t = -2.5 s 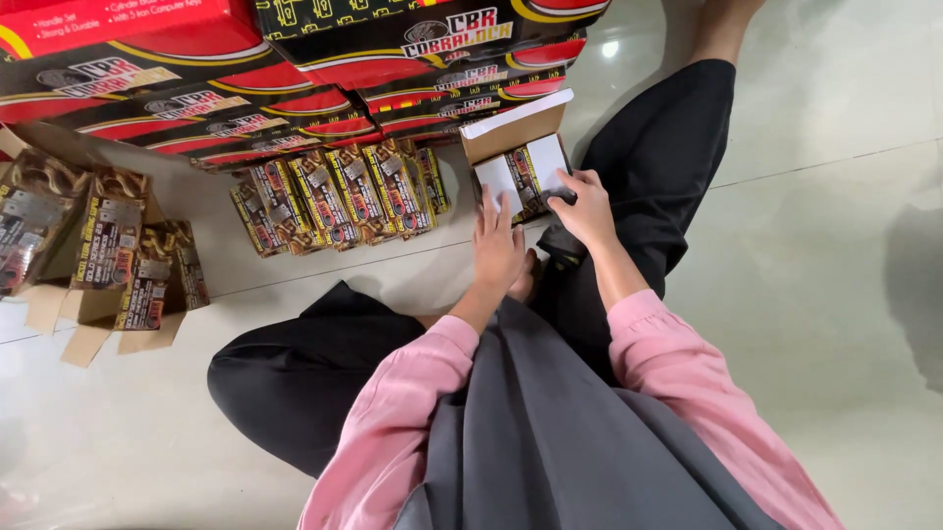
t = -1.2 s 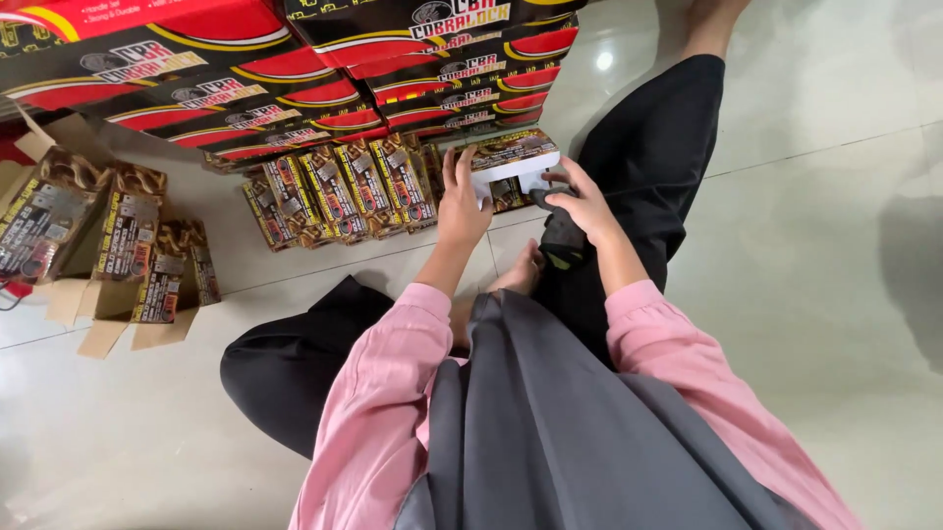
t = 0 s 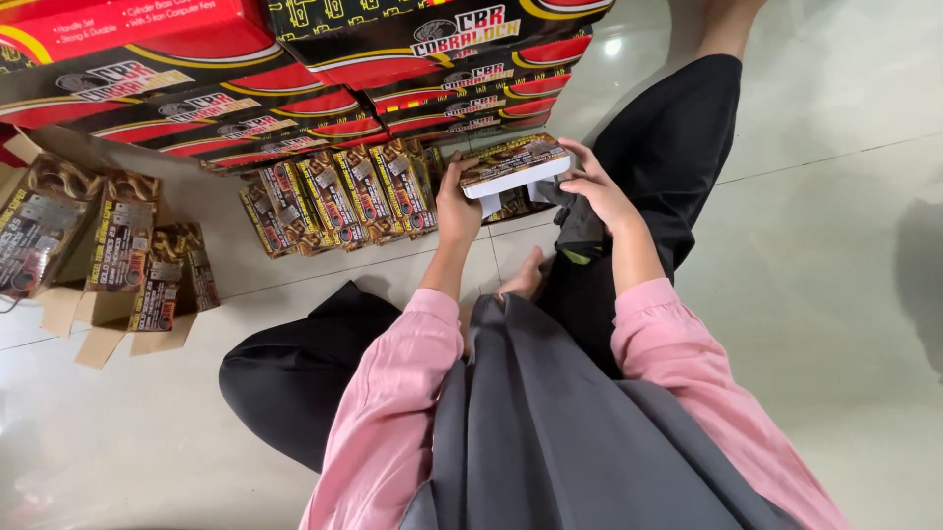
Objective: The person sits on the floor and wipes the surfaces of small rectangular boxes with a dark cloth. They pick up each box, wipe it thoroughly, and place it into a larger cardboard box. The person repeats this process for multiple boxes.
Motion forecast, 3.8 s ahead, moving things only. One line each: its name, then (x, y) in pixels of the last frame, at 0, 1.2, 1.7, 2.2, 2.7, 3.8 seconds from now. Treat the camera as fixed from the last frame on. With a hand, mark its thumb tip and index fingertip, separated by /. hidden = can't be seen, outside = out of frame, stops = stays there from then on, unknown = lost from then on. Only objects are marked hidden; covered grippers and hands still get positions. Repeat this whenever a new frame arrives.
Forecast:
dark gray cloth: (578, 224) (577, 268) (555, 269) (556, 267) (557, 264) (562, 258)
left hand: (468, 200)/(476, 161) (508, 220)/(495, 174) (503, 219)/(498, 184) (480, 224)/(481, 223) (479, 225)/(479, 226) (512, 223)/(521, 205)
right hand: (561, 186)/(559, 141) (564, 223)/(569, 200) (551, 211)/(552, 193) (558, 210)/(562, 194) (554, 208)/(562, 194) (561, 210)/(565, 198)

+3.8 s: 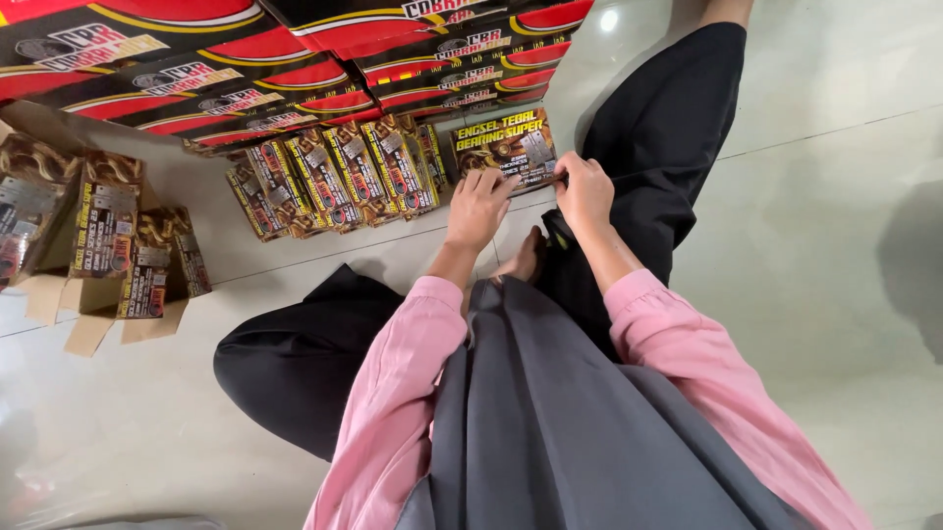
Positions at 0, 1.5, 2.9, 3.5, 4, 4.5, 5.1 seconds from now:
printed hinge carton with white-lined lid: (504, 153) (503, 147) (513, 191) (452, 237) (362, 264) (256, 276) (249, 266)
dark gray cloth: (558, 236) (552, 220) (558, 232) (528, 269) hidden hidden hidden
left hand: (508, 200)/(517, 182) (512, 204)/(524, 182) (512, 242)/(483, 173) (436, 288)/(402, 252) (339, 303)/(311, 272) (226, 295)/(204, 295) (254, 289)/(201, 252)
right hand: (558, 187)/(561, 174) (548, 172)/(561, 160) (526, 198)/(545, 181) (488, 252)/(505, 242) (400, 300)/(399, 280) (320, 312)/(301, 294) (312, 302)/(295, 270)

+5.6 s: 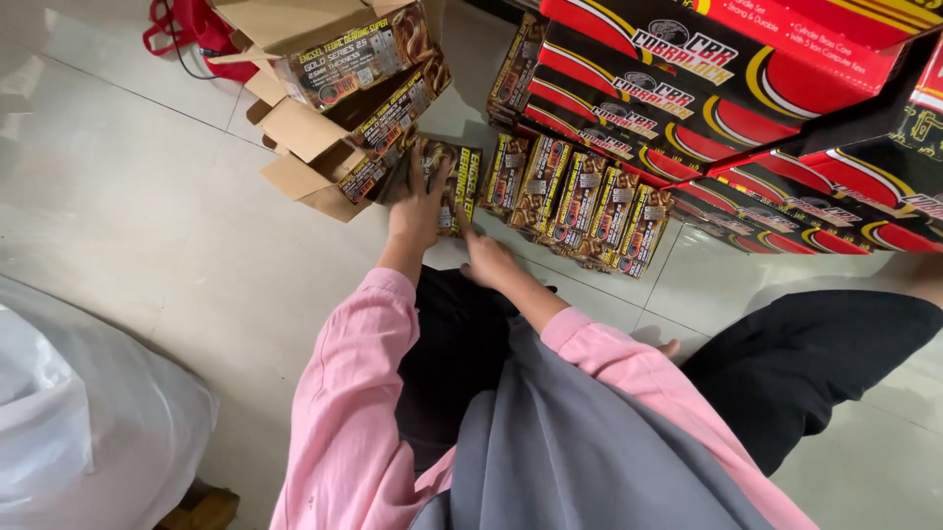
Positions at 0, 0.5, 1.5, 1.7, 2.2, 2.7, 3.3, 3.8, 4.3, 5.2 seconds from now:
printed hinge carton with white-lined lid: (439, 185) (442, 160) stops
dark gray cloth: hidden hidden (517, 307) (550, 296) (722, 434) (768, 416) (714, 339) (697, 340) (681, 367) (685, 356)
empty brown cardboard carton with printed sides: (336, 47) (336, 47) (352, 53) (422, 159) (627, 370) (705, 326) (717, 304) (707, 304) (703, 312) (715, 290)
left hand: (426, 230)/(444, 161) (432, 209)/(444, 136) (400, 117)/(387, 61) (461, 239)/(469, 213) (630, 456)/(627, 449) (694, 390)/(701, 387) (683, 336)/(696, 322) (655, 324)/(676, 306) (642, 338)/(653, 333) (665, 323)/(656, 301)
right hand: (461, 269)/(459, 208) (471, 267)/(466, 248) (509, 272)/(494, 254) (552, 252)/(515, 231) (688, 376)/(663, 345) (754, 362)/(767, 333) (718, 326)/(740, 304) (701, 321)/(716, 306) (681, 344)/(684, 315) (702, 333)/(689, 313)

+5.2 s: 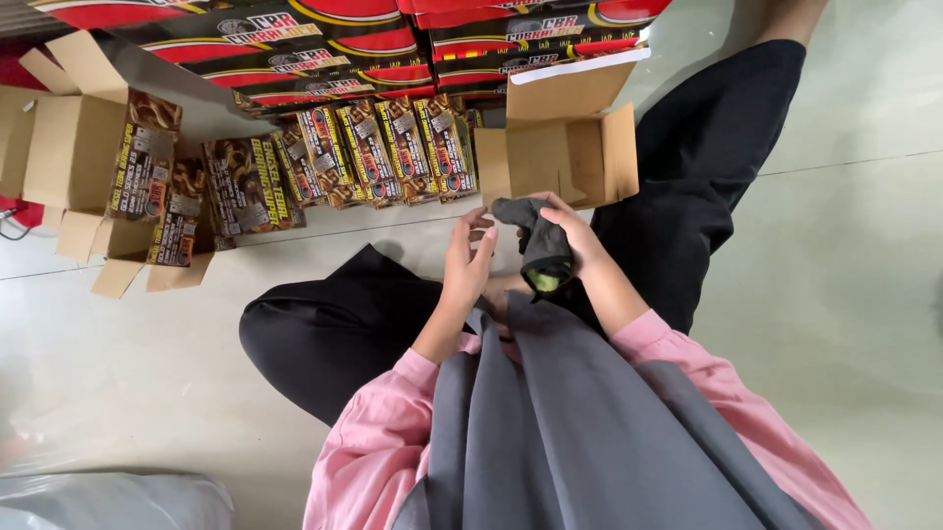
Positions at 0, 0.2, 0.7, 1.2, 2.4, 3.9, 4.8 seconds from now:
dark gray cloth: (539, 244) (515, 256) (477, 251) (457, 225) (393, 257) (414, 232) (417, 259)
small brown and yellow hinge box: (324, 150) (324, 150) (324, 150) (320, 152) (401, 229) (425, 262) (432, 264)
left hand: (490, 228)/(483, 210) (491, 238)/(486, 221) (445, 225)/(435, 223) (336, 171)/(291, 161) (362, 235)/(382, 211) (392, 242)/(433, 237) (406, 254)/(430, 238)
right hand: (540, 215)/(523, 202) (522, 235)/(503, 211) (476, 273)/(474, 244) (451, 189)/(440, 193) (394, 272)/(370, 242) (430, 237)/(397, 223) (429, 266)/(402, 248)

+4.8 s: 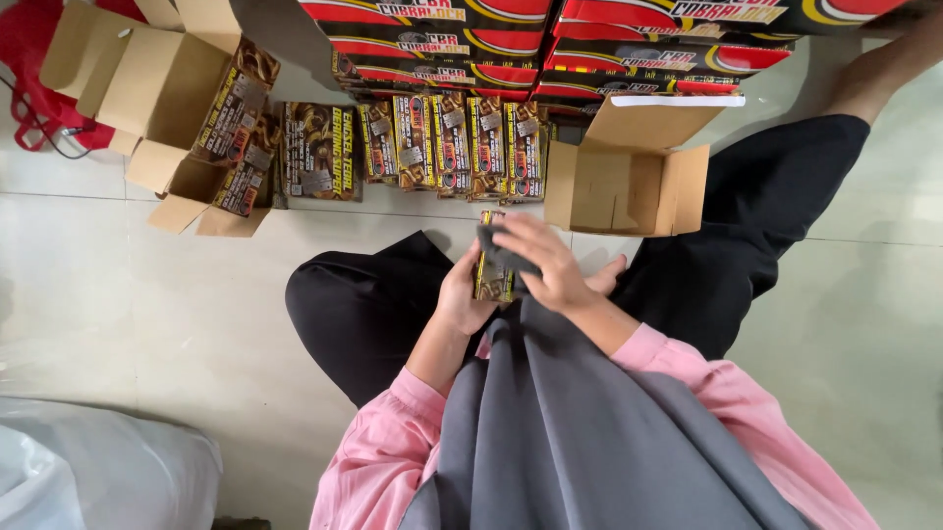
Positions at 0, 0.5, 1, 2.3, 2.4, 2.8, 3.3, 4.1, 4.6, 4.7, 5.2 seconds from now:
dark gray cloth: (504, 250) (502, 297) (507, 229) (503, 283) (506, 295) (512, 237) (518, 260) (519, 251) (521, 251) (516, 264) (534, 249)
left hand: (477, 245)/(500, 236) (463, 230)/(474, 204) (481, 241)/(488, 209) (470, 236)/(483, 210) (470, 241)/(484, 215) (508, 267)/(492, 217) (498, 287)/(486, 229) (509, 288)/(495, 255) (510, 289)/(497, 251) (509, 283)/(496, 251) (459, 238)/(482, 233)
right hand: (513, 259)/(492, 237) (512, 316)/(475, 306) (513, 238)/(489, 229) (515, 302)/(483, 295) (517, 318)/(485, 310) (516, 229)/(497, 225) (522, 256)/(500, 243) (526, 239)/(503, 237) (529, 240)/(506, 236) (524, 260)/(497, 256) (532, 233)/(515, 213)

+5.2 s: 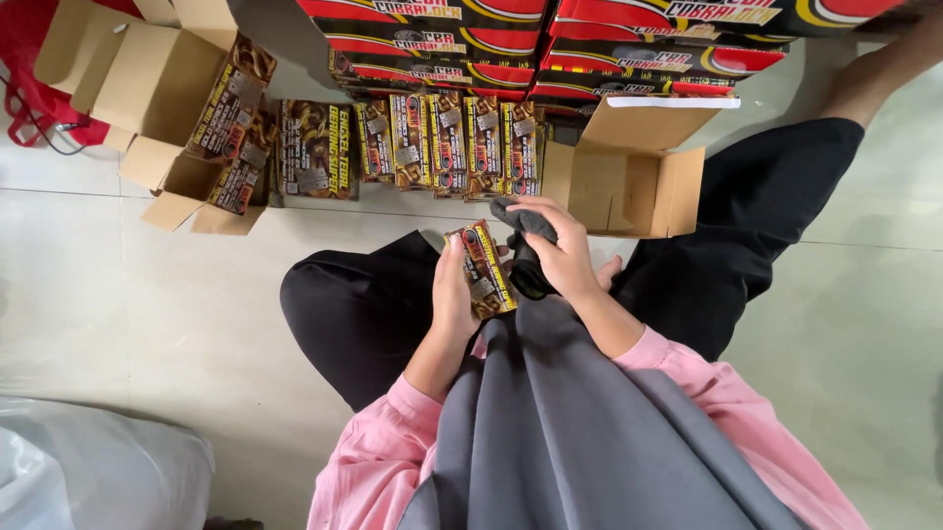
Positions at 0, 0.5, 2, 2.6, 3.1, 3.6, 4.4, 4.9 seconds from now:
dark gray cloth: (529, 247) (495, 291) (504, 246) (517, 283) (509, 288) (507, 278) (528, 277) (521, 299)
small brown and yellow hinge box: (482, 271) (470, 266) (481, 272) (472, 244) (475, 243) (474, 245) (474, 249) (485, 253)
left hand: (454, 236)/(478, 231) (447, 230)/(485, 245) (470, 216)/(492, 244) (472, 223)/(472, 204) (470, 226)/(472, 220) (471, 230)/(472, 223) (446, 219)/(465, 203) (469, 227)/(474, 200)
right hand: (528, 231)/(510, 210) (497, 292)/(475, 290) (508, 236)/(486, 237) (518, 287)/(500, 284) (516, 303)/(487, 302) (510, 291)/(485, 294) (532, 267)/(523, 255) (511, 300)/(497, 284)

